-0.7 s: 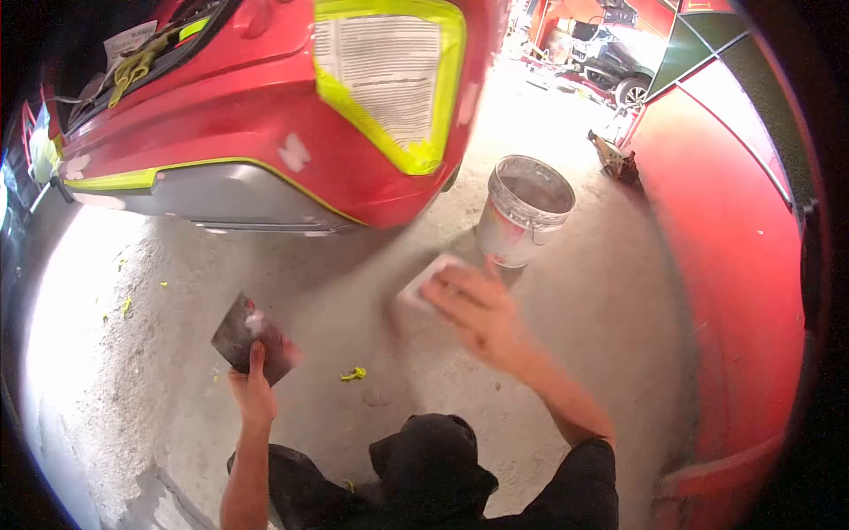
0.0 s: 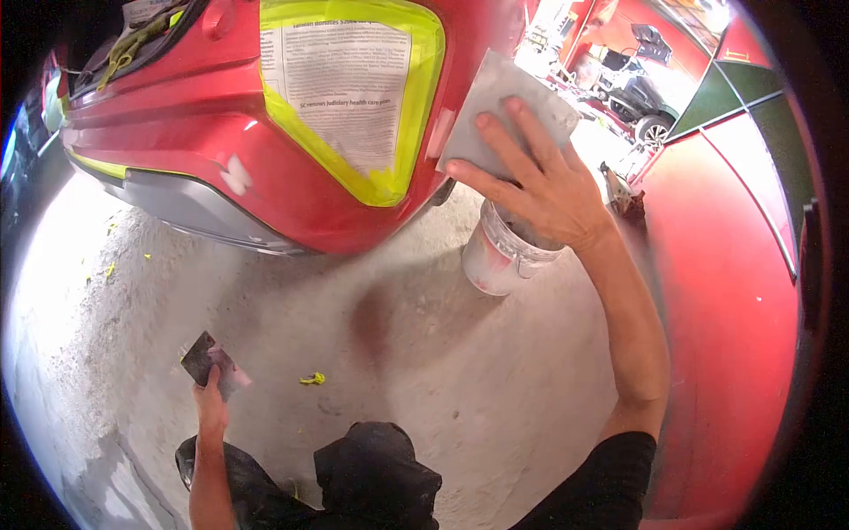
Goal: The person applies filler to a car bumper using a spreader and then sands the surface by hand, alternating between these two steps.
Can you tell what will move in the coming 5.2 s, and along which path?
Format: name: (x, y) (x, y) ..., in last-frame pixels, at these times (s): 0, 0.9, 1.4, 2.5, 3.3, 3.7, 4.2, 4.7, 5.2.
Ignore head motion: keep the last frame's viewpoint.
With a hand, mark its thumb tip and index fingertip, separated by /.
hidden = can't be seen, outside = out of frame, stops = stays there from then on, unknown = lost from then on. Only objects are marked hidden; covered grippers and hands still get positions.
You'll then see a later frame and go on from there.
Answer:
gray metal filler spreader: (507, 122) (497, 108) (498, 109) (504, 113) (507, 89) (509, 89) (501, 87) (507, 105) (492, 107)
right hand: (502, 176)/(456, 156) (500, 161)/(449, 143) (495, 166)/(449, 144) (496, 168)/(452, 153) (499, 142)/(450, 123) (504, 144)/(457, 121) (497, 146)/(450, 121) (501, 158)/(458, 136) (491, 158)/(443, 145)

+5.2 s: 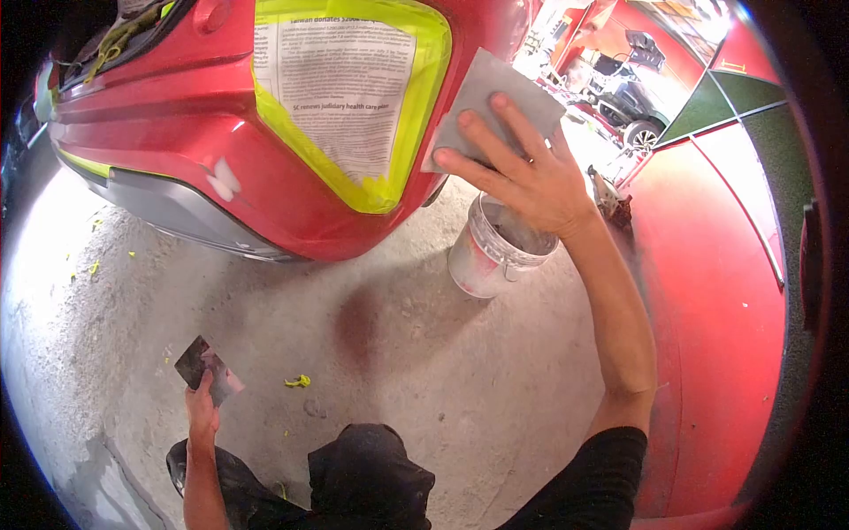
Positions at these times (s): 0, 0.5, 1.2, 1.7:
gray metal filler spreader: (494, 115) (493, 112) (503, 114) (529, 183)
right hand: (489, 168)/(441, 153) (488, 167)/(442, 150) (500, 165)/(456, 143) (524, 201)/(503, 174)

